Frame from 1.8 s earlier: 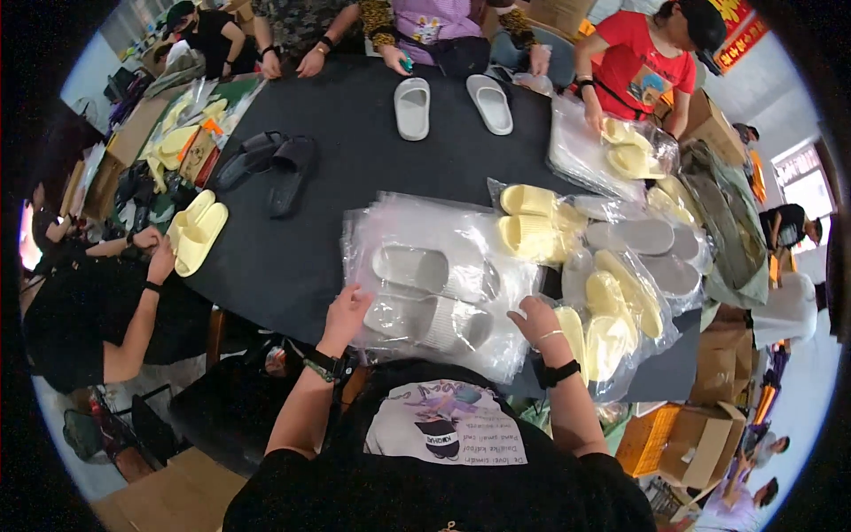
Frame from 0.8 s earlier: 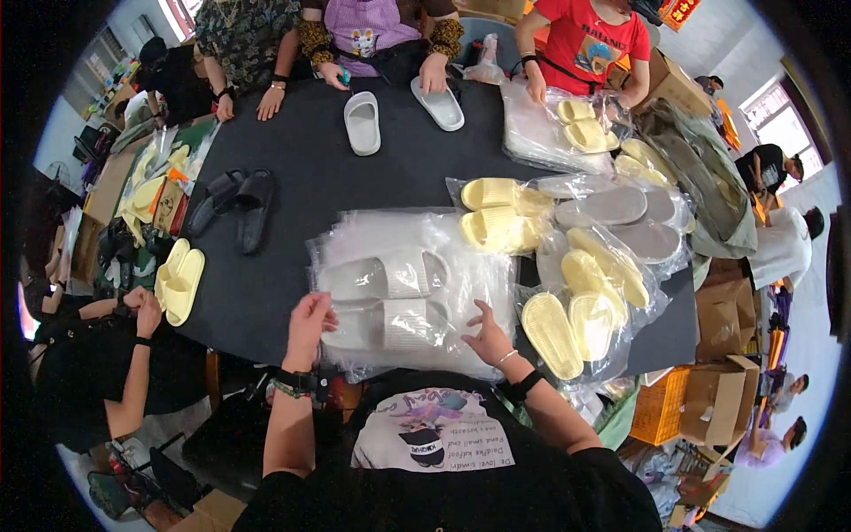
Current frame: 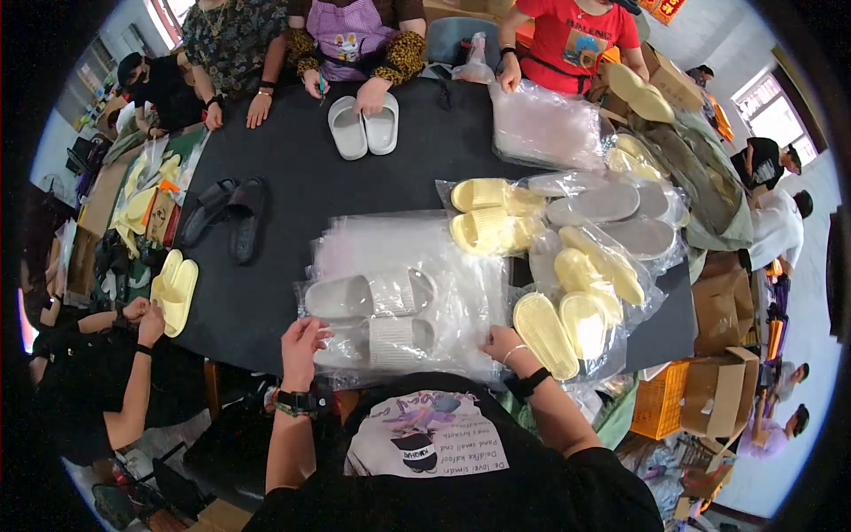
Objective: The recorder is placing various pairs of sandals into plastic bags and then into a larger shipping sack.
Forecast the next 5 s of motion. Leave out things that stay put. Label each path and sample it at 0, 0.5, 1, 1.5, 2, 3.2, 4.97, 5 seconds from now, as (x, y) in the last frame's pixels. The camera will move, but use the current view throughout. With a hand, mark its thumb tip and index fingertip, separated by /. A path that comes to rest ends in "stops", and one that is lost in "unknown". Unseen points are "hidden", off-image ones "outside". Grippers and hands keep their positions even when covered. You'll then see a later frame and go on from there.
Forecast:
pair of light gray sandals: (374, 318) (375, 315) (377, 313) (379, 300) (391, 301) (388, 308) (402, 310) (403, 310)
clear plastic bag: (390, 318) (381, 315) (387, 314) (384, 300) (401, 301) (399, 309) (406, 309) (410, 309)
left hand: (314, 322)/(319, 323) (314, 305)/(323, 299) (317, 313)/(324, 303) (312, 307)/(320, 290) (332, 311)/(336, 301) (323, 322)/(330, 313) (395, 313)/(403, 298) (394, 313)/(402, 299)
right hand: (480, 349)/(490, 346) (449, 274)/(452, 278) (473, 279)/(482, 265) (467, 284)/(466, 276) (483, 251)/(494, 224) (475, 267)/(479, 272) (476, 346)/(470, 278) (476, 347)/(471, 279)

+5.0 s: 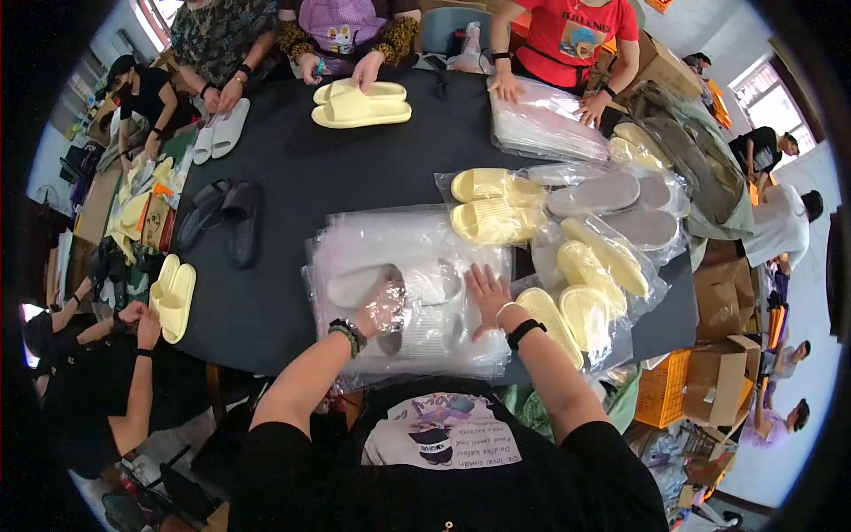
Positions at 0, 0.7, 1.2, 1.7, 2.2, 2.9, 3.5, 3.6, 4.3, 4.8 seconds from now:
pair of light gray sandals: (403, 307) (253, 276) (414, 309) (413, 302) (375, 300) (223, 259) (186, 305) stops
pair of yellow sandals: (496, 205) (496, 205) (496, 205) (496, 205) (496, 205) (496, 205) (496, 205) (496, 205) (510, 181) (410, 283)
clear plastic bag: (493, 205) (493, 205) (493, 205) (493, 205) (493, 205) (493, 205) (493, 205) (493, 205) (507, 179) (409, 274)
left hand: (394, 310)/(401, 295) (250, 292)/(244, 275) (406, 314)/(406, 312) (404, 309)/(405, 309) (366, 313)/(368, 309) (230, 267)/(213, 261) (398, 345)/(396, 313) unknown
right hand: (478, 341)/(470, 273) (461, 354)/(465, 283) (462, 363)/(474, 299) (475, 365)/(479, 301) (469, 356)/(481, 293) (466, 357)/(479, 291) (472, 246)/(486, 203) (469, 257)/(471, 214) (533, 186)/(525, 176) (514, 259)/(478, 263)

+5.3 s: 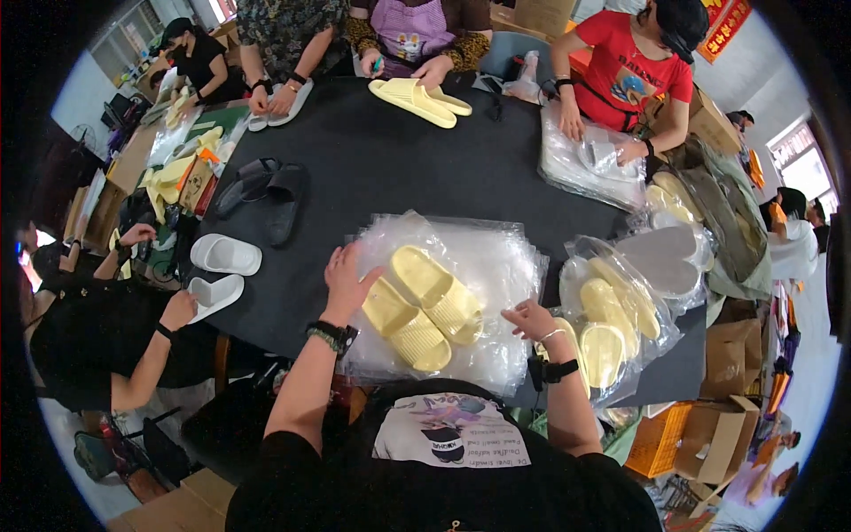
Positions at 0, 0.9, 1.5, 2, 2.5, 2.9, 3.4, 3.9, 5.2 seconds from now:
pair of yellow sandals: (420, 306) (441, 313) (438, 317) (438, 317) (438, 317) (438, 317) (438, 317) (439, 315) (279, 266)
clear plastic bag: (425, 301) (441, 304) stops
left hand: (376, 269)/(357, 243) (357, 301)/(354, 292) (392, 255)/(400, 268) (368, 256)/(375, 258) (376, 269)/(388, 269) (376, 308)/(385, 301) (405, 310)/(414, 290) (434, 324)/(452, 297) (281, 276)/(273, 279)
right hand: (504, 314)/(517, 315) (524, 255)/(533, 238) (493, 365)/(506, 331) (501, 334)/(508, 305) (500, 329)/(510, 264) (505, 349)/(506, 283) (503, 348)/(506, 284) (506, 357)/(508, 292) (499, 361)/(505, 295)

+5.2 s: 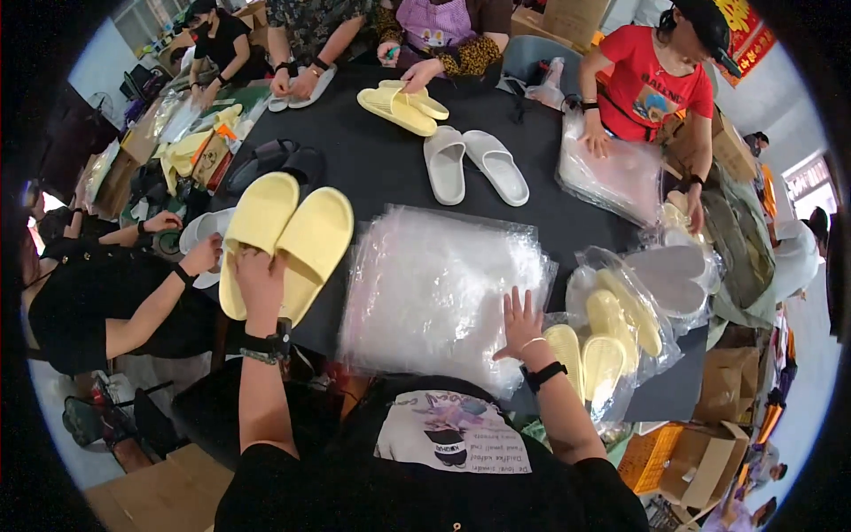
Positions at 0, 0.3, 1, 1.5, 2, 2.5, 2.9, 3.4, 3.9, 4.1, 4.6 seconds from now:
pair of yellow sandals: (285, 247) (418, 293) (290, 189) stops
pair of yellow sandals: (585, 367) (585, 367) (585, 367) (585, 367) (585, 367) (589, 361) (591, 324) (503, 286) (508, 276) (514, 277) (499, 266)
clear plastic bag: (589, 372) (589, 372) (589, 372) (589, 372) (589, 372) (598, 370) (599, 342) (497, 296) (507, 269) (513, 268) (502, 264)
left hand: (286, 258)/(277, 260) (415, 308)/(416, 295) (286, 201)/(271, 186) (418, 328)/(423, 306) (407, 336)/(416, 317) (407, 334)/(416, 316) (443, 340)/(448, 318) (438, 297)/(440, 275) (456, 311)/(446, 293) (470, 309)/(466, 293) (430, 263)/(438, 257)
right hand: (497, 362)/(509, 296) (485, 368)/(501, 307) (481, 363)/(496, 304) (482, 352)/(497, 309) (610, 386)/(662, 378) (608, 395)/(608, 399) (622, 347)/(625, 323) (531, 299)/(526, 275) (541, 316)/(555, 302) (552, 296)/(571, 301) (556, 296)/(568, 292)

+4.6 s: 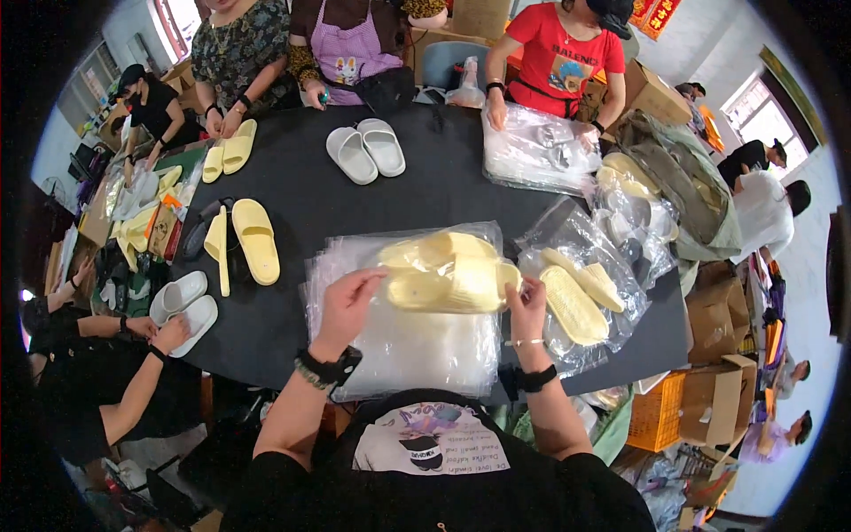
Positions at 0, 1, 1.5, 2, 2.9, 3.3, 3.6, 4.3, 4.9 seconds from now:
pair of yellow sandals: (445, 271) (413, 317) (408, 320) (408, 320) (408, 320) (414, 320) (369, 320) (303, 305) (372, 329)
clear plastic bag: (443, 269) (410, 310) (408, 319) (405, 312) (413, 314) (415, 315) (410, 315) (412, 320) hidden
left hand: (375, 284)/(382, 276) (342, 348)/(343, 351) (335, 345)/(344, 346) (358, 312)/(360, 285) (396, 324)/(409, 300) (426, 325)/(414, 312) (374, 325)/(372, 308) (310, 317)/(301, 289) (372, 330)/(367, 310)
right hand: (508, 287)/(520, 280) (480, 348)/(492, 323) (479, 347)/(465, 288) (478, 349)/(463, 289) (477, 354)/(464, 293) (476, 356)/(464, 293) (477, 357)/(465, 294) (471, 353)/(464, 290) (467, 370)/(471, 309)

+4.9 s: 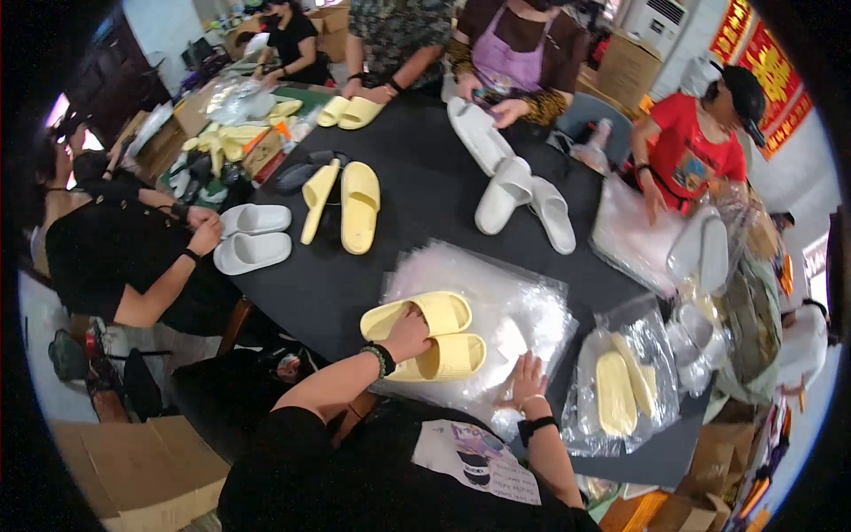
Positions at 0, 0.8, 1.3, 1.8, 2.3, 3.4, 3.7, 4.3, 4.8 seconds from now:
pair of yellow sandals: (428, 336) (371, 187) stops
pair of yellow sandals: (624, 384) (624, 384) (624, 384) (624, 384) (624, 384) (650, 340) (592, 340) (447, 326) (453, 322)
clear plastic bag: (621, 378) (621, 378) (621, 378) (621, 378) (621, 378) (649, 336) (589, 335) (438, 309) (440, 278)
left hand: (429, 338)/(432, 318) (394, 294)/(376, 276) (401, 312)/(377, 287) (400, 314)/(377, 285) (430, 342)/(437, 298) (468, 362)/(475, 325) (468, 326)/(478, 319) (457, 293)/(489, 301) (429, 296)/(468, 304)
right hand: (495, 410)/(524, 356) (542, 319)/(558, 294) (519, 321)/(525, 301) (510, 335)/(516, 309) (505, 332)/(508, 301) (691, 349)/(696, 345) (650, 322)/(661, 315) (455, 334)/(454, 279) (499, 379)/(561, 308)

